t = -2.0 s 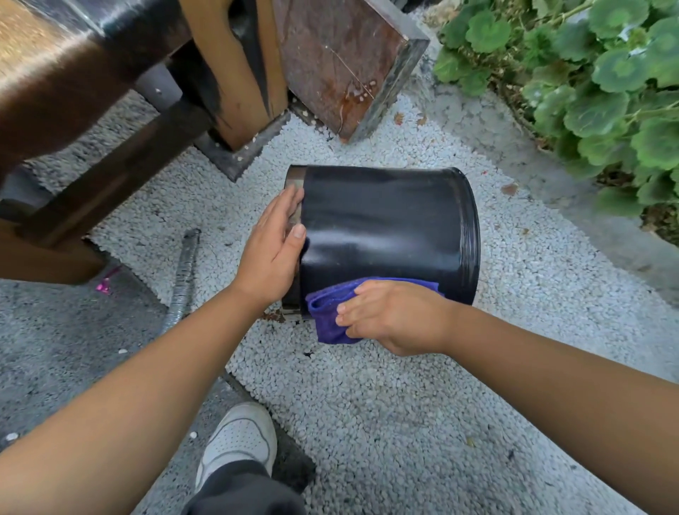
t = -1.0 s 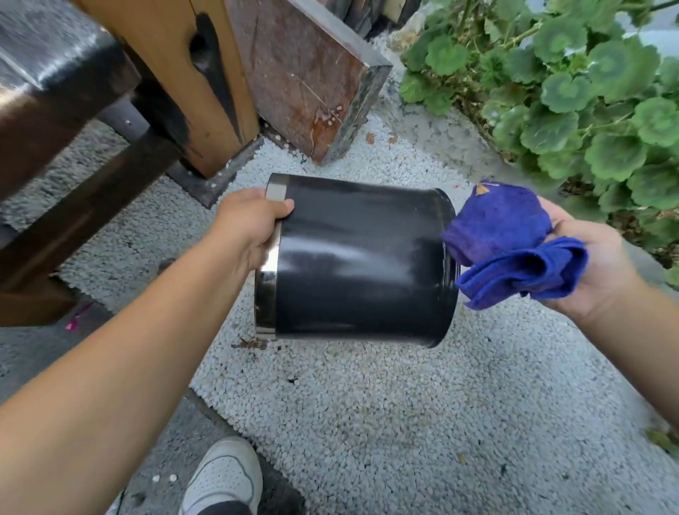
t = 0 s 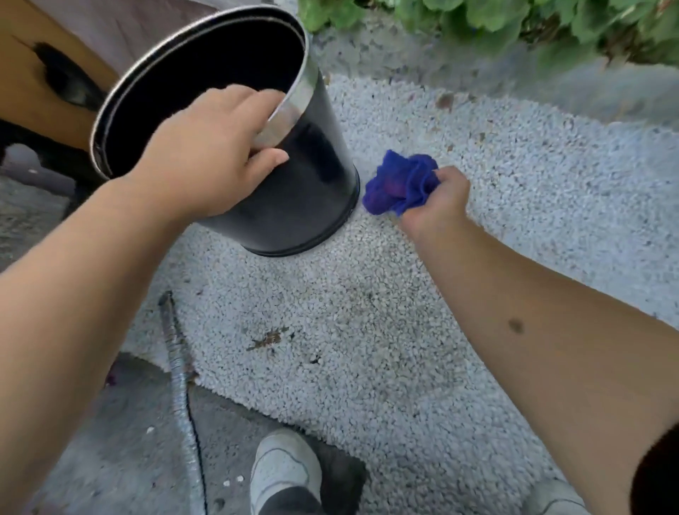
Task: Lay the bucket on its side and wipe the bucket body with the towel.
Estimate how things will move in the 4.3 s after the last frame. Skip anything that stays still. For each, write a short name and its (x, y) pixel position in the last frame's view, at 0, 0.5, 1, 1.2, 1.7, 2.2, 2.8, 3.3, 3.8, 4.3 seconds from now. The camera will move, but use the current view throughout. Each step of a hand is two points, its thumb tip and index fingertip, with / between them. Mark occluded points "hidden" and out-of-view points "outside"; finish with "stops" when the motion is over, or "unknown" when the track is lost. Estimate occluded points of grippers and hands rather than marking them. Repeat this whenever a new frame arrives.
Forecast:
black bucket with silver rim: (249, 143) (261, 199) (282, 225) (289, 227) (294, 227) (276, 241) (259, 164) (296, 198) (286, 199) (293, 207)
purple towel: (401, 184) (421, 131) (378, 170) (385, 179) (350, 285) (393, 208) (420, 162) (433, 262) (440, 269) (358, 167)
left hand: (281, 154)/(275, 112) (206, 121)/(188, 148) (264, 204)/(244, 130) (275, 201)/(253, 147) (274, 199)/(252, 148) (242, 248)/(188, 166) (96, 143)/(151, 132) (145, 186)/(178, 224) (181, 176)/(129, 116) (209, 180)/(160, 125)
right hand: (421, 183)/(417, 174) (432, 139)/(438, 131) (387, 174)/(355, 152) (388, 191)/(364, 147) (383, 327)/(337, 313) (403, 178)/(388, 173) (435, 135)/(419, 118) (440, 253)/(434, 238) (453, 261)/(438, 240) (335, 180)/(323, 123)

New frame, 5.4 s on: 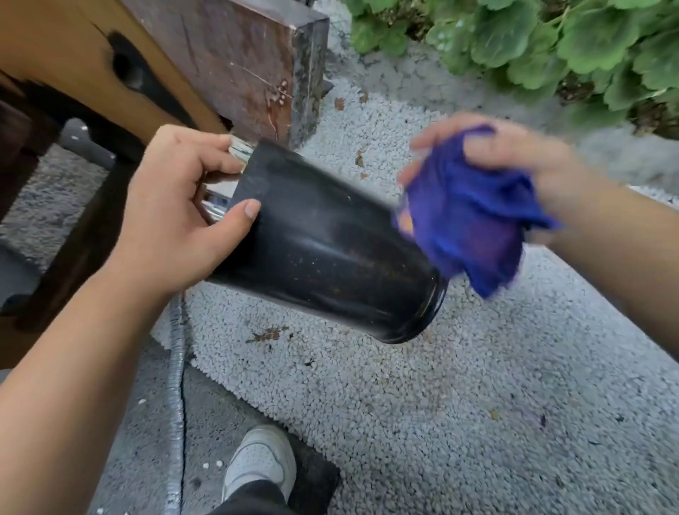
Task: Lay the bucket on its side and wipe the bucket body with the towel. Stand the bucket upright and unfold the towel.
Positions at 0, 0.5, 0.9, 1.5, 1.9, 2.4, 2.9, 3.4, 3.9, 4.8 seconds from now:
black bucket with silver rim: (324, 244) (315, 247) (348, 249) (423, 257) (451, 276) (418, 242) (322, 157) (320, 164) stops
purple towel: (472, 209) (367, 246) (439, 422) (630, 301) outside (552, 359) (449, 185) (477, 167) (587, 15) outside
left hand: (253, 198)/(238, 162) (268, 169)/(275, 149) (297, 206)/(294, 160) (419, 141)/(391, 79) (363, 197)/(362, 216) (310, 175)/(310, 199) (209, 168)/(214, 174) (218, 110)/(159, 82) (493, 45)/(450, 67) outside
right hand: (463, 171)/(418, 158) (353, 262)/(347, 230) (436, 427)/(414, 415) (547, 240)/(509, 187) (555, 375)/(555, 358) (540, 301)/(565, 327) (428, 111)/(447, 125) (439, 30)/(448, 90) outside outside

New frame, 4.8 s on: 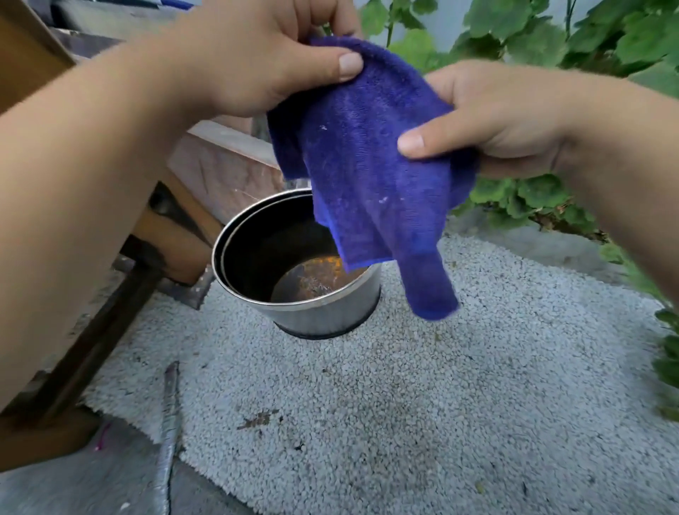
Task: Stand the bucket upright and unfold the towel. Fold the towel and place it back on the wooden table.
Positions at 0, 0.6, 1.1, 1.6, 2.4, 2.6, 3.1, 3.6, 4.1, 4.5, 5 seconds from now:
purple towel: (377, 170) (374, 97) (246, 14) outside hidden hidden hidden hidden hidden hidden hidden
left hand: (354, 56)/(359, 62) (238, 32)/(221, 30) outside/(31, 16) outside unknown
right hand: (404, 163)/(386, 161) (397, 30)/(416, 45) outside outside unknown

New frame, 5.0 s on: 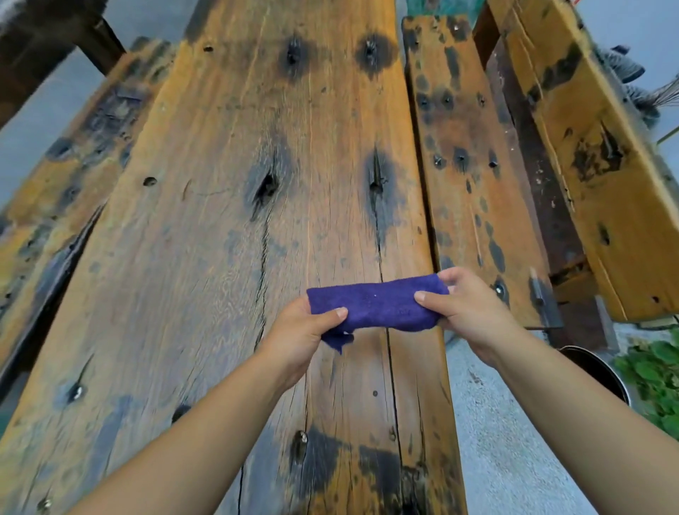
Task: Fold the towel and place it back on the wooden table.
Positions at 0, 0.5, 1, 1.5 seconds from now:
purple towel: (375, 307) (375, 277) (363, 285) (368, 294)
left hand: (342, 315)/(340, 303) (340, 261)/(342, 260) (332, 313)/(334, 311) (343, 321)/(336, 271)
right hand: (414, 296)/(424, 281) (411, 262)/(412, 260) (413, 314)/(407, 313) (404, 325)/(411, 277)

